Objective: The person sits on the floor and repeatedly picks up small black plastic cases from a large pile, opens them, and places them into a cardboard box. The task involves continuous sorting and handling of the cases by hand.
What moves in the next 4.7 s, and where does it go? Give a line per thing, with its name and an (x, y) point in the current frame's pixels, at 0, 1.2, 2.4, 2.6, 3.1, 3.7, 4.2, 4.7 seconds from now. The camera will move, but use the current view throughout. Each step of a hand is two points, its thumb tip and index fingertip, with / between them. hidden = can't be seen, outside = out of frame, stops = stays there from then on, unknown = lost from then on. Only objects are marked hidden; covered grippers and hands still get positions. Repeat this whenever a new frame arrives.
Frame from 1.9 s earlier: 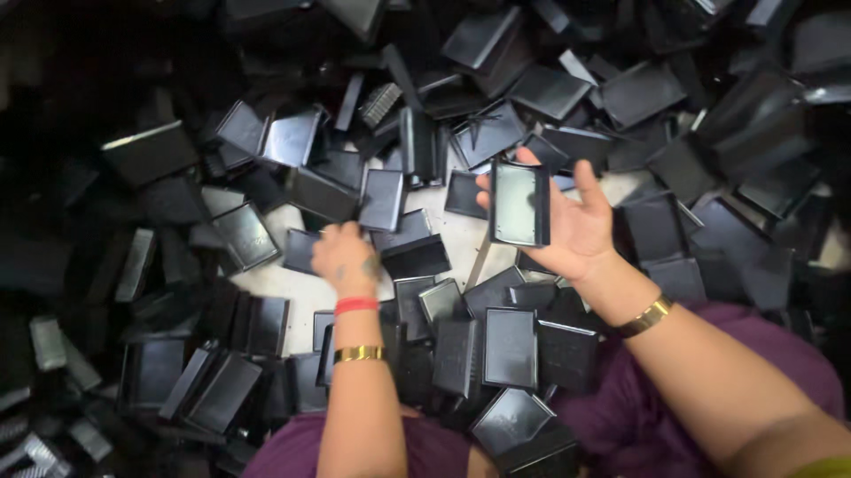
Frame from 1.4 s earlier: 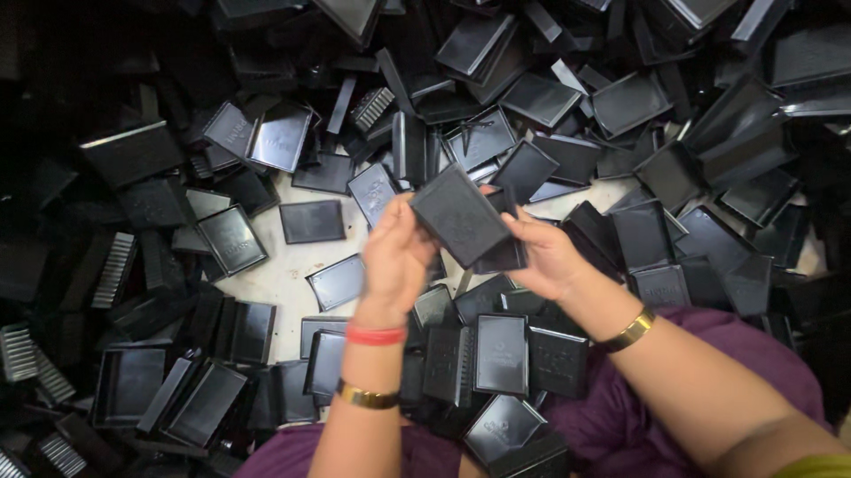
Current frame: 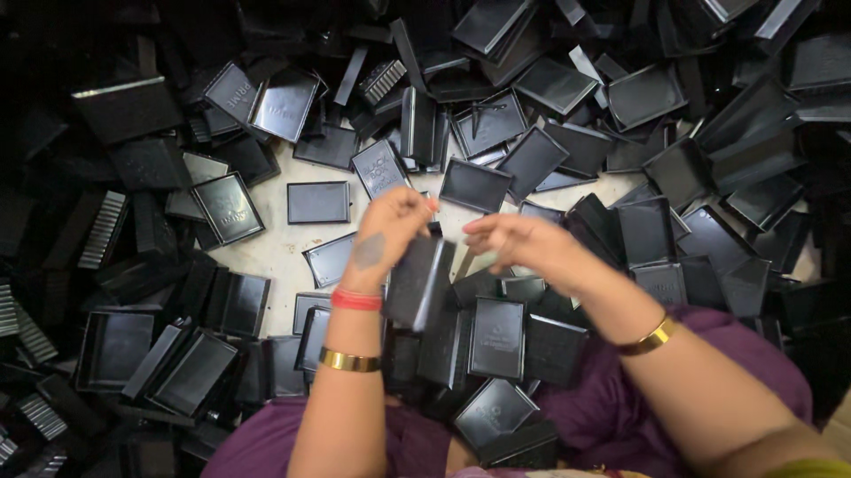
black plastic case half: (418, 281) (440, 343) hidden hidden hidden hidden hidden hidden
black ribbed case half: (418, 281) (440, 343) hidden hidden hidden hidden hidden hidden
black ribbed plastic case: (382, 173) (521, 255) (493, 202) (484, 212) (523, 409) (454, 400) stops
black plastic case half: hidden hidden hidden hidden hidden (515, 192) (485, 233) (487, 210)
black ribbed case half: hidden hidden hidden hidden (423, 214) (438, 209) (423, 228) (404, 253)
left hand: (440, 203)/(435, 215) (453, 214)/(452, 209) (490, 223)/(458, 180) (472, 208)/(453, 187) (517, 259)/(521, 247) (441, 222)/(417, 204) (445, 214)/(418, 184) (398, 207)/(355, 183)
right hand: (487, 244)/(470, 235) (543, 215)/(477, 227) (512, 213)/(502, 180) (484, 274)/(494, 201) (584, 163)/(560, 171) (524, 208)/(521, 185) (497, 267)/(495, 216) (490, 242)/(501, 195)

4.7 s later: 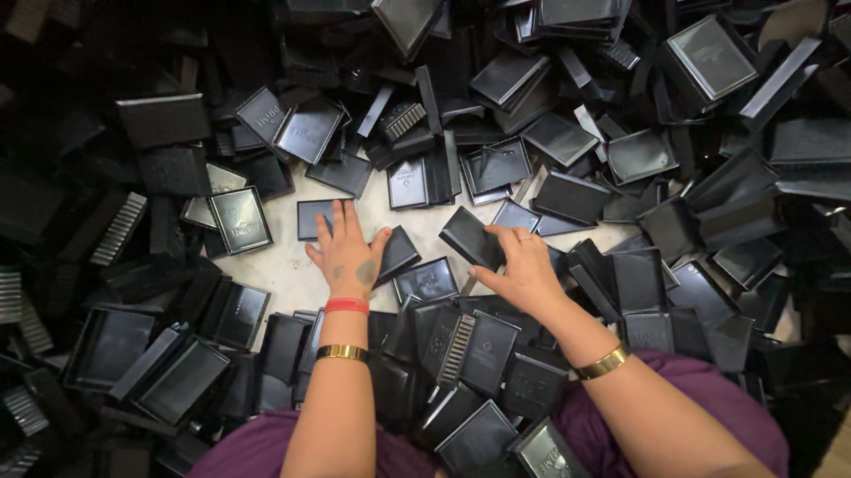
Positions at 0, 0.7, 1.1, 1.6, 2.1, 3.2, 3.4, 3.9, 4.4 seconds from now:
black plastic case half: (472, 239) (470, 220) (462, 219) (451, 233) (472, 242) hidden hidden hidden hidden
black plastic case half: (339, 173) (347, 191) (377, 192) (450, 261) (469, 253) hidden hidden hidden hidden
glossy black case lid: (323, 219) (324, 286) stops
black plastic case half: (570, 198) (570, 198) (570, 198) (570, 198) (570, 198) (575, 194) (562, 194) (536, 209) (534, 198)
left hand: (387, 229)/(347, 201) (371, 192)/(365, 172) (383, 203)/(365, 178) (435, 260)/(393, 209) (468, 259)/(443, 213) (485, 283)/(463, 239) (497, 310)/(477, 283) (504, 315)/(483, 296) (417, 261)/(382, 227)
right hand: (473, 270)/(487, 226) (471, 254)/(487, 212) (470, 244)/(470, 212) (482, 247)/(466, 229) (501, 245)/(480, 234) (567, 203)/(604, 175) (530, 249)/(552, 198) (517, 271)/(528, 244) (509, 269)/(518, 227)

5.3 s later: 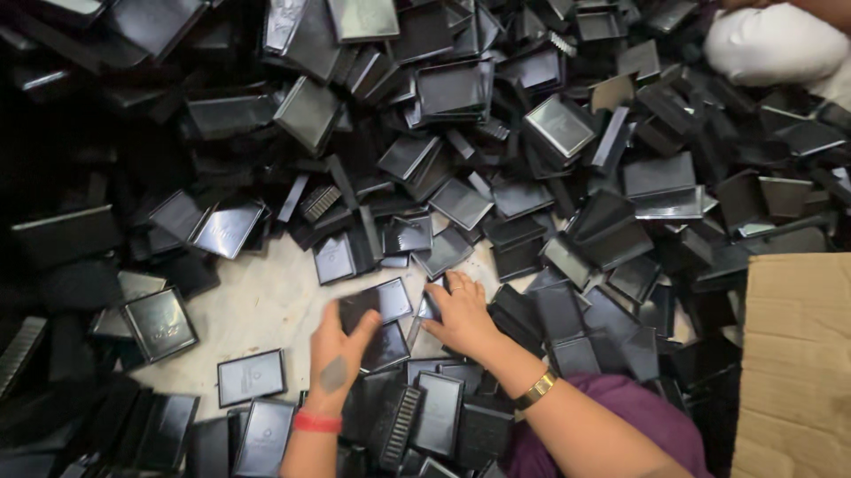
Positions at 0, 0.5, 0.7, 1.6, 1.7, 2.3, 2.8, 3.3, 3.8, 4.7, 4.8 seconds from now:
black ribbed case half: (387, 300) (387, 300) (387, 300) (350, 309) (349, 294) (373, 310) (371, 307) (467, 314) (478, 435) (460, 452) (460, 452)
black plastic case lid: hidden hidden hidden (424, 279) (409, 283) (391, 298) (404, 285) (471, 318) (480, 434) (460, 452) (460, 452)
black ribbed case half: hidden hidden hidden hidden hidden (406, 232) (406, 232) (406, 232) (406, 232) (417, 239) (431, 242)
left hand: (378, 324)/(361, 305) (362, 354)/(354, 331) (365, 345)/(364, 330) (362, 333)/(340, 320) (361, 316)/(333, 300) (399, 326)/(346, 282) (399, 323)/(346, 280) (473, 368)/(441, 317) (447, 368)/(441, 342) (382, 343)/(353, 301) (380, 340)/(348, 299)
right hand: (425, 327)/(427, 285) (421, 343)/(393, 318) (420, 346)/(399, 322) (426, 310)/(426, 274) (425, 304)/(420, 282) (424, 306)/(410, 290) (436, 298)/(421, 280) (506, 262)/(483, 284) (475, 253)/(470, 261) (437, 258)/(440, 246) (446, 262)/(453, 246)

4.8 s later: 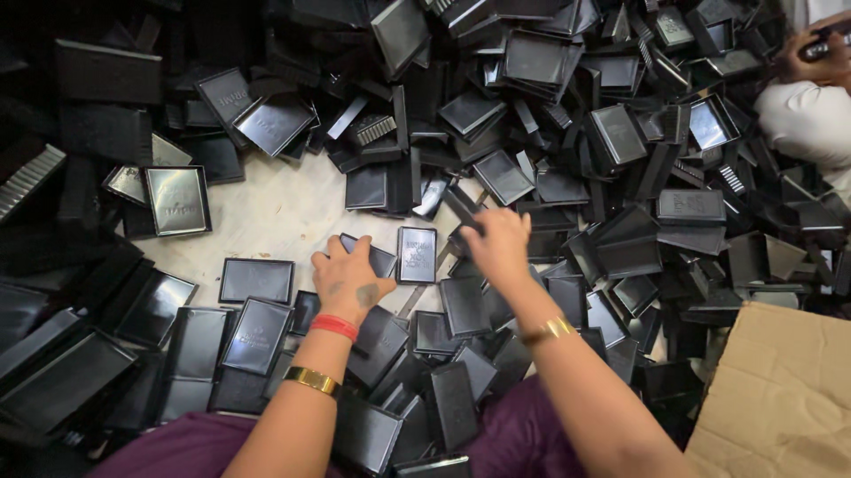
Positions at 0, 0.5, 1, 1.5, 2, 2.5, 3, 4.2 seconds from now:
black ribbed case half: (464, 208) (466, 256) (460, 227) (435, 250) (445, 390) (445, 418) stops
black plastic case half: (367, 187) (369, 185) (356, 226) (427, 252) (445, 389) (445, 418) stops
black plastic case lid: hidden hidden hidden (376, 239) (376, 239) (371, 236) (367, 233) (299, 189)
black ribbed case half: (503, 178) (503, 178) (503, 178) (503, 178) (503, 178) (503, 178) (497, 176) (393, 269)
left hand: (388, 286)/(367, 239) (380, 201)/(356, 192) (362, 253)/(334, 224) (437, 263)/(392, 236) (457, 293)/(439, 294) (371, 252)/(373, 212) (389, 266)/(366, 236) (319, 218)/(258, 183)
right hand: (468, 232)/(479, 220) (467, 270)/(482, 244) (463, 241)/(456, 223) (438, 275)/(438, 243) (505, 228)/(485, 251) (462, 253)/(465, 243) (489, 201)/(503, 169) (397, 296)/(406, 253)

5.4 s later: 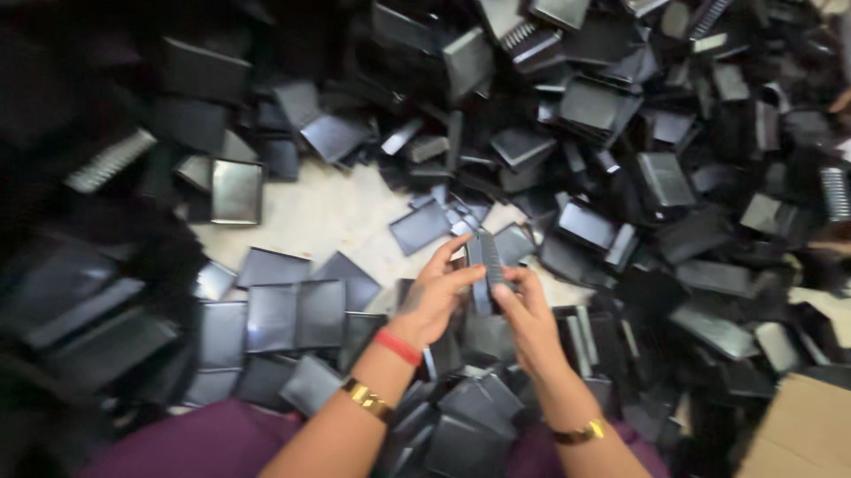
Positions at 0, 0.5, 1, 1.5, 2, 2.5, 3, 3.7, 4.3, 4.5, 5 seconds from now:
black plastic case lid: (476, 272) (468, 275) (466, 406) hidden hidden hidden hidden hidden hidden hidden hidden
black ribbed case half: (489, 271) (472, 272) (465, 406) hidden hidden hidden hidden hidden hidden hidden hidden
black ribbed case half: (430, 149) (430, 149) (430, 149) (434, 145) (352, 210) (345, 232) (431, 253) (461, 266) (522, 308) (498, 307) (426, 323)
black plastic case lid: hidden (506, 249) (506, 249) (506, 249) (506, 249) (497, 255) (503, 255) (496, 252) (523, 313) (498, 307) (426, 323)
black plastic case half: hidden hidden hidden hidden hidden hidden hidden hidden (433, 248) (433, 248) (401, 250)
black plastic case half: hidden hidden hidden hidden hidden hidden hidden hidden (527, 266) (527, 266) (504, 263)
left hand: (474, 267)/(467, 235) (464, 273)/(446, 244) (498, 383)/(506, 378) (424, 193)/(427, 158) (368, 245)/(367, 212) (356, 216)/(305, 196) (430, 259)/(410, 209) (449, 271)/(433, 230) (513, 343)/(497, 299) (494, 323)/(487, 300) (381, 276)/(383, 262)
right hand: (503, 291)/(505, 275) (478, 314)/(478, 270) (535, 271)/(497, 291) (442, 340)/(436, 302) (448, 329)/(448, 291) (476, 304)/(466, 291) (469, 274)/(501, 249) (501, 271)/(498, 251) (541, 265)/(521, 287) (524, 261)/(499, 285) (492, 290)/(499, 280)

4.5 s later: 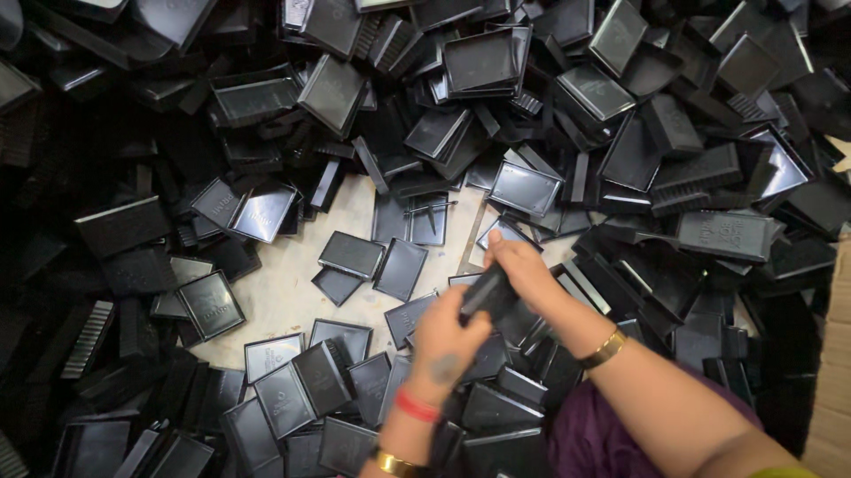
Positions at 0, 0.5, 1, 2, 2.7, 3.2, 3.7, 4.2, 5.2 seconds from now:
black ribbed case half: (487, 295) (440, 330) (440, 330) hidden hidden hidden hidden hidden hidden
black plastic case lid: (487, 295) (440, 330) (440, 330) hidden hidden hidden hidden hidden hidden
black plastic case half: (400, 268) (387, 275) (363, 273) (446, 257) hidden hidden hidden hidden hidden
black plastic case half: (507, 235) (488, 241) (488, 229) (453, 257) hidden hidden hidden hidden hidden
black plastic case half: (351, 255) (351, 255) (351, 255) (351, 255) (350, 247) (370, 243) (435, 266) (500, 279) (379, 369)
black plastic case lid: hidden hidden hidden hidden (460, 256) (456, 239) (433, 261) (498, 278) (379, 369)
left hand: (485, 314)/(474, 292) (383, 304)/(380, 291) (376, 297)/(354, 277) (431, 279)/(424, 259) (323, 243)/(326, 238) (381, 249)/(354, 220) (422, 274)/(404, 227) (510, 296)/(487, 281) (276, 163)/(263, 103)
right hand: (502, 232)/(492, 265) (492, 269)/(495, 256) (460, 293)/(476, 261) (449, 283)/(443, 258) (458, 285)/(472, 249) (456, 269)/(467, 236) (459, 275)/(439, 253) (508, 210)/(505, 242) (444, 306)/(440, 282)

